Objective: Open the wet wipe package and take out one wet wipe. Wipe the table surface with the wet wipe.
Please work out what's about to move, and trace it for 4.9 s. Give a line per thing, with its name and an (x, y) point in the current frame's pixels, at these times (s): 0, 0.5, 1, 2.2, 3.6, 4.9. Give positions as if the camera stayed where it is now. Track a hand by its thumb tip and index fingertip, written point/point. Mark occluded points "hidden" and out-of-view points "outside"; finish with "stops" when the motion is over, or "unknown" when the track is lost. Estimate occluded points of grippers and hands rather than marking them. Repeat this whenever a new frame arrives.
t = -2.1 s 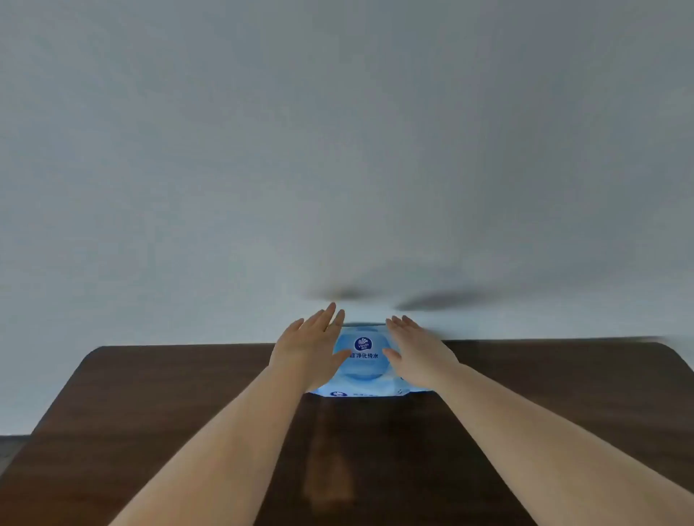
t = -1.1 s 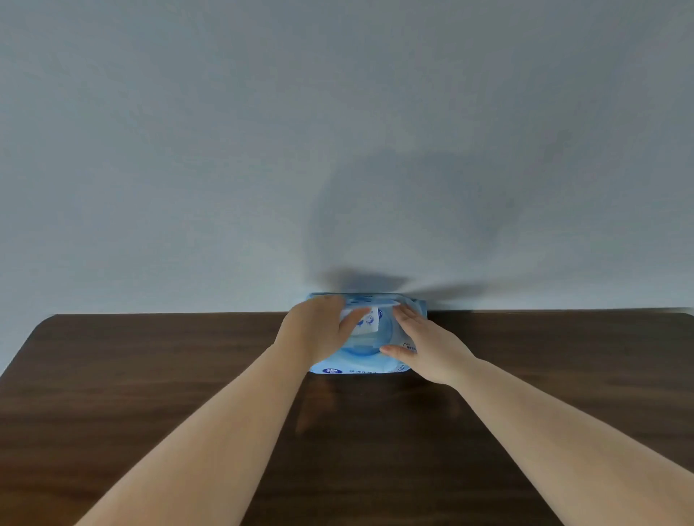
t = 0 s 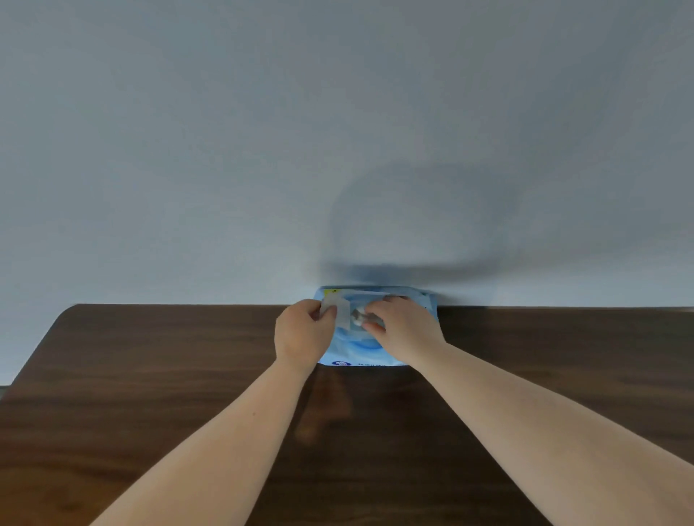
white wet wipe: (359, 318) (363, 317) (359, 300) (236, 344) (42, 413) (479, 422)
left hand: (328, 308)/(321, 329) (334, 304)/(324, 324) (327, 297)/(317, 294) (219, 366)/(201, 332) outside/(2, 516) (415, 471)/(383, 398)
right hand: (363, 317)/(368, 311) (363, 307)/(365, 301) (381, 286)/(383, 288) (265, 323)/(266, 347) outside/(31, 379) (449, 412)/(476, 376)

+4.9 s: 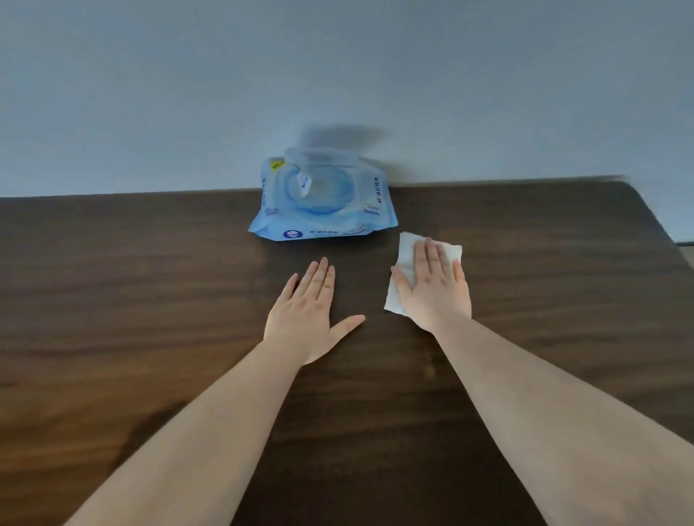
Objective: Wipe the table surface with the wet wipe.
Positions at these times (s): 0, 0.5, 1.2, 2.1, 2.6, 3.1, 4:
white wet wipe: (423, 274) (574, 270) (661, 285) (335, 284) (123, 301) outside (366, 278)
left hand: (364, 310)/(334, 259) (527, 293)/(505, 242) (529, 289)/(507, 239) (228, 329)/(186, 287) (71, 384)/outside (40, 388)/outside (263, 328)/(221, 281)
right hand: (396, 267)/(421, 237) (550, 256)/(579, 239) (639, 266)/(676, 264) (308, 287)/(314, 246) (81, 320)/(92, 273) outside (337, 277)/(353, 240)

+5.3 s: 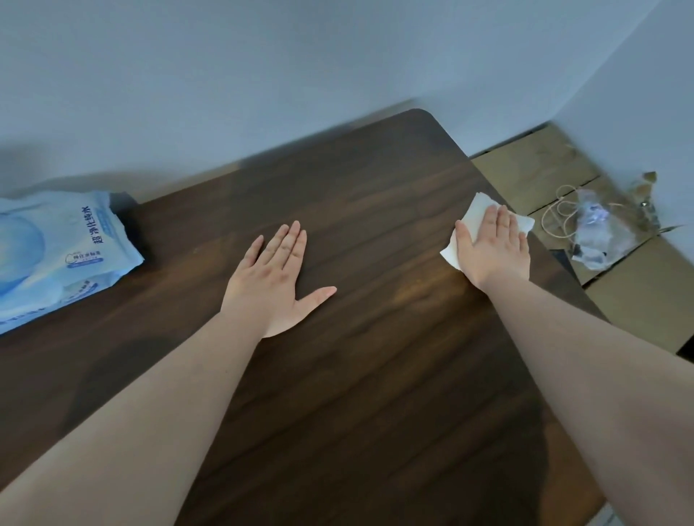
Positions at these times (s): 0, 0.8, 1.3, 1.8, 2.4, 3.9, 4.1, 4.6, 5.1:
white wet wipe: (486, 235) (382, 333) (134, 457) outside outside (297, 356) (375, 316) (480, 274) (486, 290)
left hand: (333, 282)/(302, 223) (160, 446)/(101, 379) outside outside outside outside/(62, 458) (243, 449)/(198, 377) (338, 410)/(308, 335) (337, 410)/(306, 337)
right hand: (461, 224)/(495, 205) (347, 339)/(366, 287) (81, 491)/(94, 407) outside outside (255, 369)/(283, 309) (340, 320)/(368, 272) (451, 269)/(481, 240) (456, 287)/(483, 255)

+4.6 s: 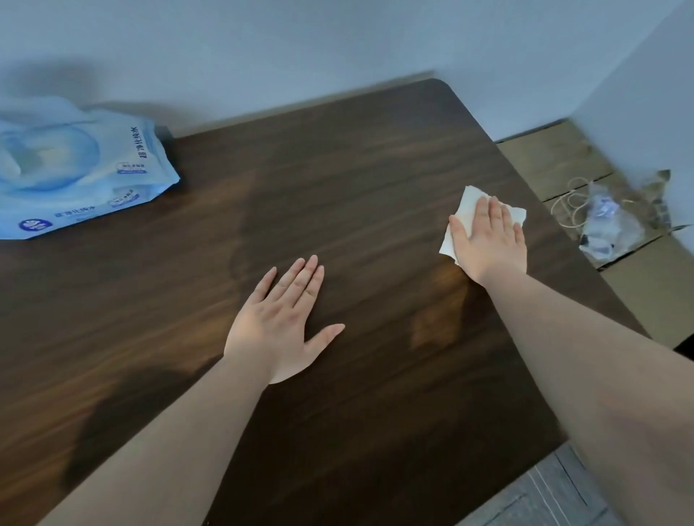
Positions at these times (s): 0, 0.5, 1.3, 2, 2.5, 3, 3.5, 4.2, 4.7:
white wet wipe: (483, 227) (487, 241) (147, 368) outside outside outside (104, 482) (480, 326) (544, 291)
left hand: (343, 318)/(321, 256) (342, 319)/(319, 258) outside outside outside outside outside (350, 440)/(298, 360) (384, 418)/(329, 339)
right hand: (455, 218)/(486, 196) (458, 234)/(487, 210) (99, 393)/(113, 323) outside outside outside (45, 518)/(74, 424) (449, 323)/(476, 284) (516, 283)/(546, 257)

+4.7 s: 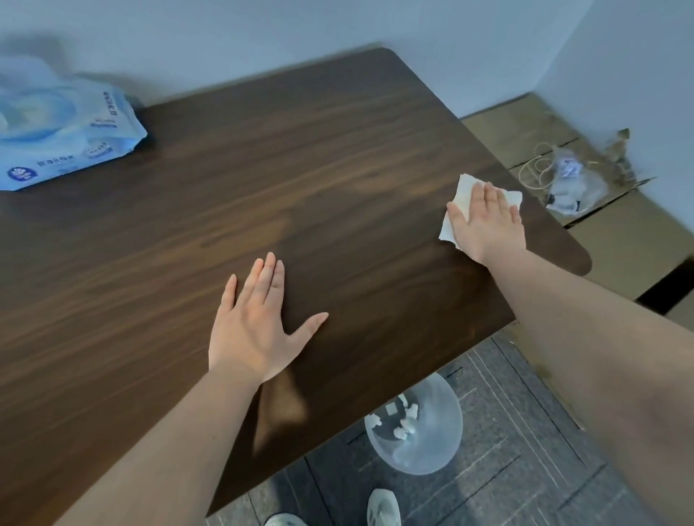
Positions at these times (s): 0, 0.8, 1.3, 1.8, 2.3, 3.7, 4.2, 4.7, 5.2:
white wet wipe: (480, 213) (176, 336) outside outside outside (502, 254) (449, 276) (151, 391) outside
left hand: (324, 306)/(277, 249) outside outside outside outside (326, 335)/(281, 278) (322, 333)/(280, 276) outside outside
right hand: (452, 205)/(481, 184) (133, 354)/(147, 295) outside outside outside (471, 249)/(495, 219) (418, 273)/(440, 234) (96, 420)/(119, 344) outside

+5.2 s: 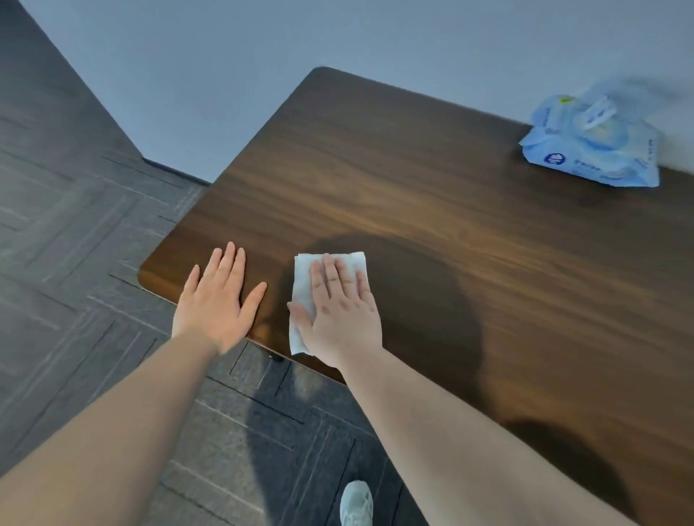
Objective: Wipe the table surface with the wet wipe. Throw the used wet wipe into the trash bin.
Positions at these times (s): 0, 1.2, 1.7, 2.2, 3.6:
white wet wipe: (327, 303) (617, 411) outside outside outside
left hand: (259, 279)/(238, 245) (514, 331)/(501, 286) outside outside outside
right hand: (294, 298)/(319, 256) (578, 390)/(623, 356) outside outside outside

